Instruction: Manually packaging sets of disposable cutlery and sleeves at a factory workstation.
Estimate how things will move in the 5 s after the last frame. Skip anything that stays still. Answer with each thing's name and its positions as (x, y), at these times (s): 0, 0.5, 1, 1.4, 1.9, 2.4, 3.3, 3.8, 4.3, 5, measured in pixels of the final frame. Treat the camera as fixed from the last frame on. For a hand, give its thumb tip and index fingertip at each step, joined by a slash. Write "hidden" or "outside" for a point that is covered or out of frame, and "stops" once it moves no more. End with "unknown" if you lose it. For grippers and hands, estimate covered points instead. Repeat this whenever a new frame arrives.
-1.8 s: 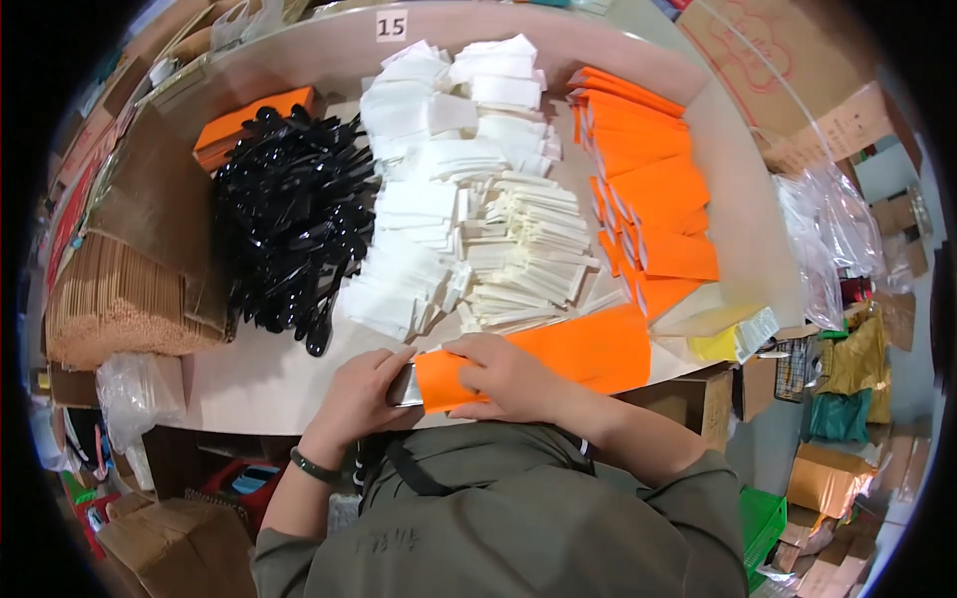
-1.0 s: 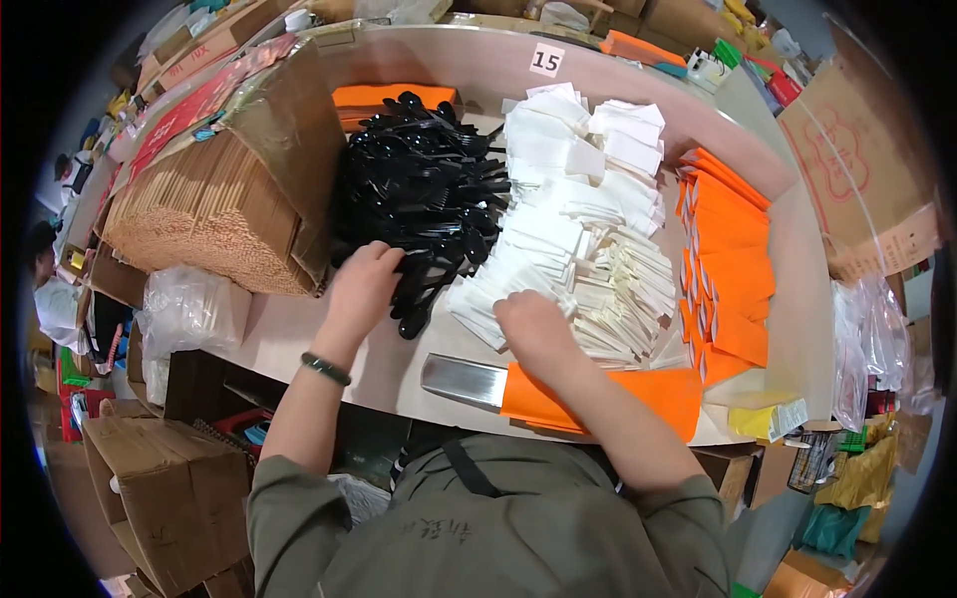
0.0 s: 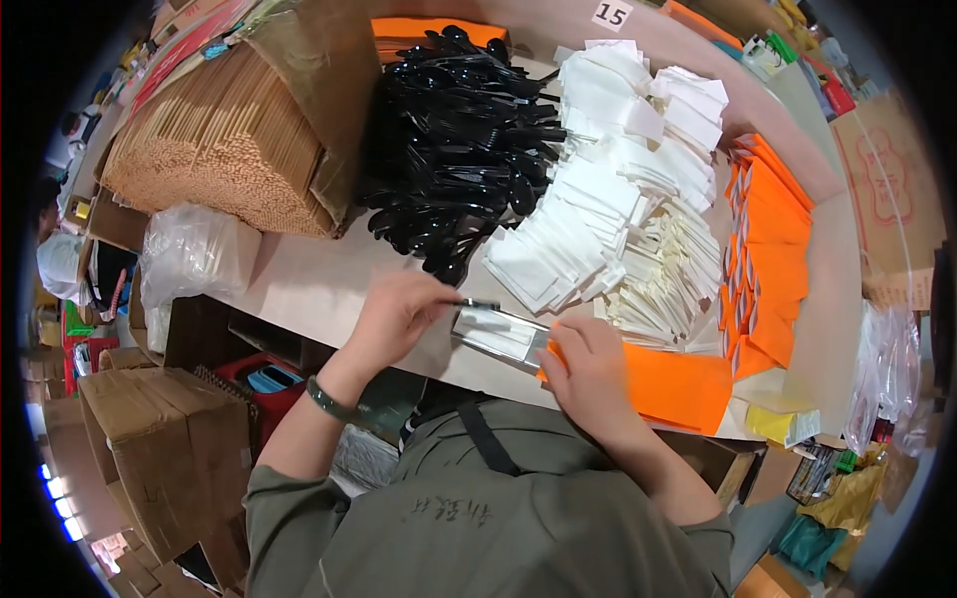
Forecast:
metal scoop: (498, 336) (498, 336) (498, 336) (498, 336) (498, 336) hidden hidden (634, 436) (514, 340) (490, 343)
orange paper sleeve: (640, 384) (616, 337) (618, 309) (624, 328) (644, 379) (637, 392) (681, 392) (668, 378) (782, 337) hidden
black plastic spoon: (467, 302) hidden hidden hidden (496, 334) hidden hidden hidden hidden hidden
left hand: (449, 309)/(457, 299) (602, 269)/(615, 287) (699, 318)/(703, 320) (599, 273)/(609, 264) (388, 301)/(390, 297) (482, 304)/(468, 281) (476, 326)/(490, 299) (554, 440)/(587, 398) (469, 377)/(466, 336) (521, 330)/(540, 271)
right hand: (542, 353)/(548, 337) (477, 327)/(483, 317) (459, 298)/(475, 281) (494, 316)/(503, 304) (552, 378)/(535, 353) (517, 333)/(516, 334) (518, 359)/(524, 353) (592, 405)/(601, 364) (570, 356)/(583, 358) (599, 413)/(604, 414)

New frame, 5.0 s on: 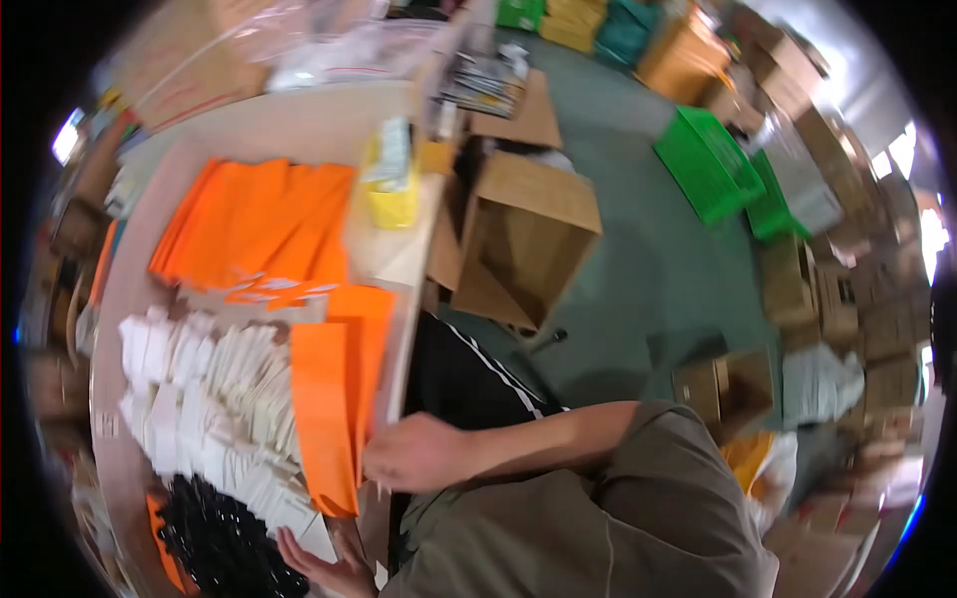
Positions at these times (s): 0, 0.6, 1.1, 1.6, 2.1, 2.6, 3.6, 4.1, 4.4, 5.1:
black plastic spoon: (550, 339) (550, 339) hidden hidden hidden hidden hidden (368, 493) (329, 526) (349, 525)
left hand: (334, 532)/(284, 530) (409, 443)/(403, 408) (397, 433)/(393, 424) (439, 429)/(429, 421) (422, 470)/(415, 460) (348, 498)/(336, 487) (381, 531)/(355, 527) (337, 553)/(331, 551) (315, 576)/(314, 571) (344, 565)/(337, 565)
right hand: (381, 474)/(383, 466) (545, 412)/(548, 410) (520, 414)/(519, 420) (526, 367)/(526, 371) (512, 352)/(520, 352) (446, 305)/(449, 307) (372, 522)/(358, 526) (304, 377)/(300, 369) (293, 385)/(291, 377) (275, 419)/(277, 406)

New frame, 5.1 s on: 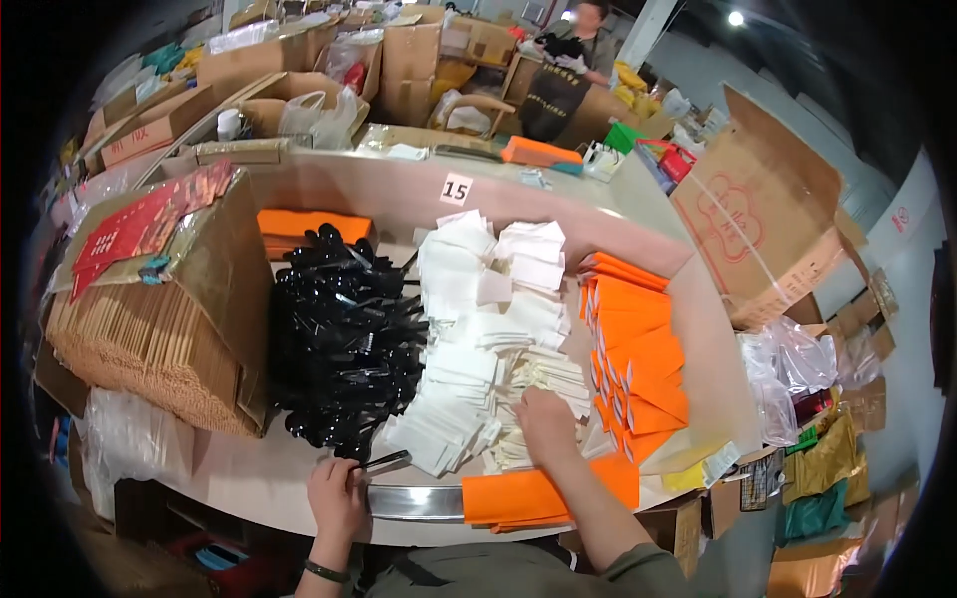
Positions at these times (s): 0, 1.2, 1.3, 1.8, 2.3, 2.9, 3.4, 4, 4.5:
metal scoop: (414, 504) (414, 504) (414, 504) (414, 504) (414, 504) (414, 504) (414, 504) (449, 460) (451, 467)
orange paper sleeve: (531, 495) (531, 495) (531, 495) (560, 485) (563, 491) (553, 491) (556, 492) (638, 418) (661, 405)
black plastic spoon: (377, 462) (377, 469) (381, 476) (415, 495) (415, 495) (415, 495) hidden hidden hidden
left hand: (355, 473)/(355, 467) (356, 484)/(354, 476) (361, 487)/(360, 477) (288, 418)/(284, 405) (141, 321)/(144, 299) (363, 489)/(361, 478) (451, 499)/(448, 485) (399, 493)/(393, 472) (429, 530)/(421, 501)
right hand: (514, 409)/(524, 409) (415, 505)/(412, 486) (429, 507)/(421, 483) (460, 513)/(441, 497) (459, 521)/(445, 498) (466, 522)/(446, 503) (465, 521)/(462, 494) (534, 459)/(537, 452) (498, 511)/(515, 501)

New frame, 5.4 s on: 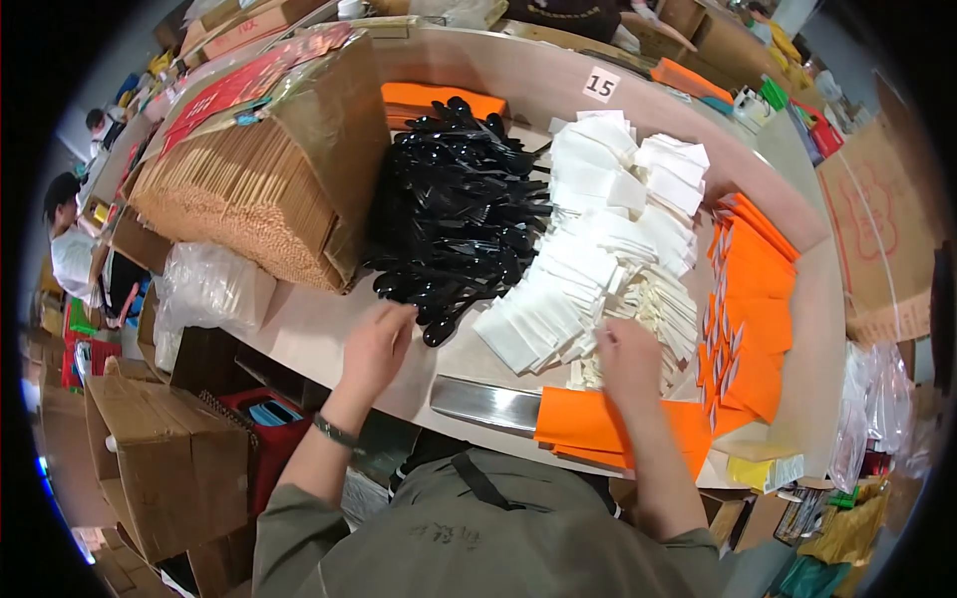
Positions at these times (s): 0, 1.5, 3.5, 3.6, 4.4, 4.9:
metal scoop: (484, 405) (484, 405) (532, 356) (603, 414) (501, 417) (490, 408)
orange paper sleeve: (616, 425) (622, 437) (755, 390) (766, 387) stops
orange paper sleeve: hidden hidden (641, 438) (641, 438) (643, 438) (623, 428)
left hand: (422, 331)/(424, 311) (275, 186)/(271, 175) (464, 415)/(461, 389) (515, 470)/(533, 430) (445, 444)/(451, 404) (523, 454)/(544, 392)
right hand: (585, 339)/(597, 334) (523, 433)/(510, 405) (633, 411)/(642, 395) (603, 444)/(609, 419) (562, 425)/(568, 426) (604, 393)/(613, 367)

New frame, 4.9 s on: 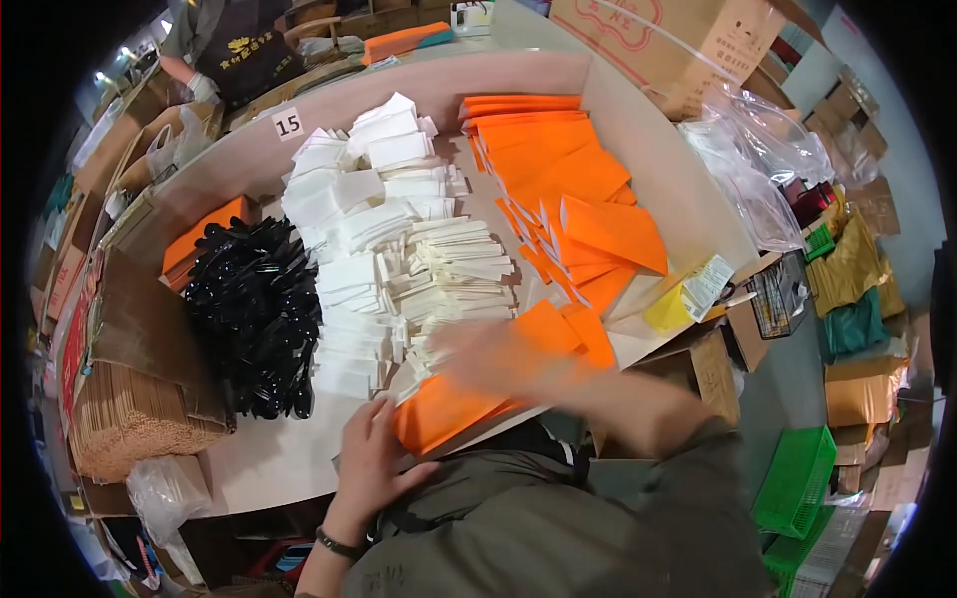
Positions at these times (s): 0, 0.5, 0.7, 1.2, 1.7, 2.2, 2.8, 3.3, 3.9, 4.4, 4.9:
orange paper sleeve: (486, 381) (498, 387) (499, 384) (498, 386) (485, 379) (497, 384) (497, 384) (497, 384) (497, 384) (507, 375) (516, 378)
pile of orange sleeves: (556, 187) (543, 170) (542, 160) (545, 180) stops
black plastic spoon: hidden hidden hidden hidden hidden hidden (201, 397) (273, 452) (286, 441) (276, 425) (276, 425)
white folded napkin: hidden hidden hidden hidden hidden (312, 381) (312, 456) (314, 439) (308, 426) (302, 414) (302, 414)
left hand: (431, 461)/(398, 403) (474, 437)/(460, 378) (475, 428)/(463, 376) (485, 433)/(467, 381) (435, 414)/(410, 370) (271, 385)/(266, 372) (278, 372)/(277, 354) (357, 412)/(350, 407) (383, 406)/(370, 383) (146, 376)/(137, 375) (98, 432)/(94, 426)
right hand: (450, 364)/(445, 337) (549, 231)/(525, 161) (522, 200)/(515, 129) (522, 315)/(523, 309) (514, 300)/(519, 290) (377, 383)/(377, 380) (400, 437)/(397, 430) (403, 438)/(402, 432) (401, 397)/(394, 389) (401, 437)/(386, 423) (429, 448)/(410, 430)

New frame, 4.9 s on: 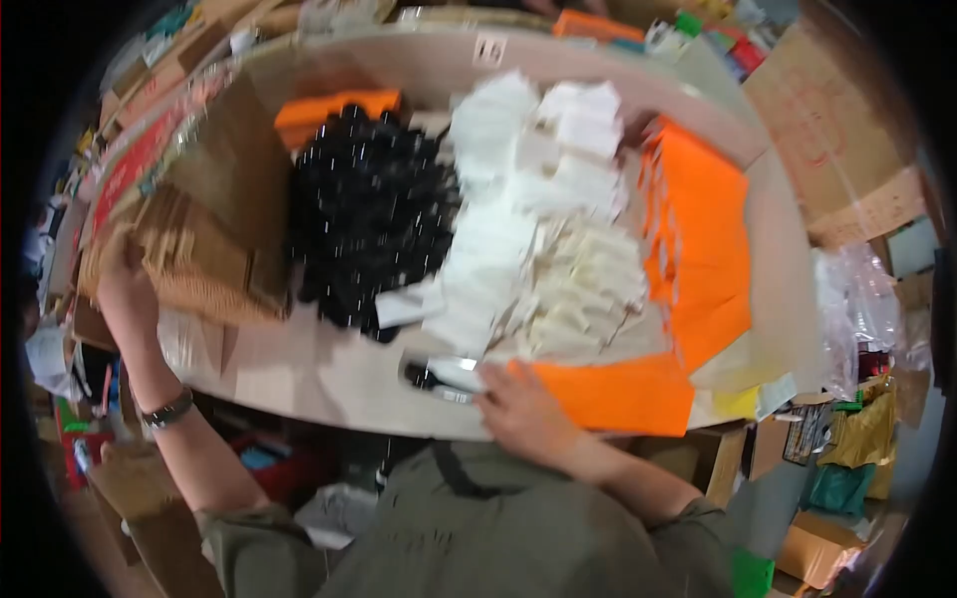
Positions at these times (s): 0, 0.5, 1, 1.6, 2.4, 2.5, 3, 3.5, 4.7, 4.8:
metal scoop: (443, 377) (443, 377) (443, 377) (479, 353) (455, 404) (451, 403) (424, 404) stops
orange paper sleeve: (598, 393) (598, 392) (586, 392) (703, 314) stops
orange paper sleeve: hidden hidden hidden (596, 394) (600, 390) (585, 388) (571, 387) stops
black plastic spoon: hidden hidden hidden hidden hidden hidden hidden (355, 238) (449, 398) (451, 398)
white folded napkin: (410, 305) (410, 305) (410, 305) (410, 305) (410, 305) (410, 305) (410, 305) (410, 305) (450, 392) (452, 388)
pair of wooden chopsticks: (132, 239) (407, 374) (466, 371) hidden hidden hidden hidden hidden hidden hidden
left hand: (117, 266)/(114, 256) (351, 379)/(353, 375) (467, 382)/(459, 365) (440, 422)/(429, 398) (410, 435)/(416, 392) (425, 429)/(434, 382) (332, 286)/(336, 269) (340, 257)/(336, 248) (443, 404)/(435, 399) (443, 404)/(436, 398)
right hand: (485, 424)/(476, 399) (500, 415)/(483, 398) (483, 410)/(485, 387) (606, 354)/(613, 336) (504, 397)/(516, 398) (493, 399)/(505, 398) (580, 313)/(591, 311) (510, 302)/(506, 294) (471, 428)/(469, 417) (474, 428)/(470, 421)

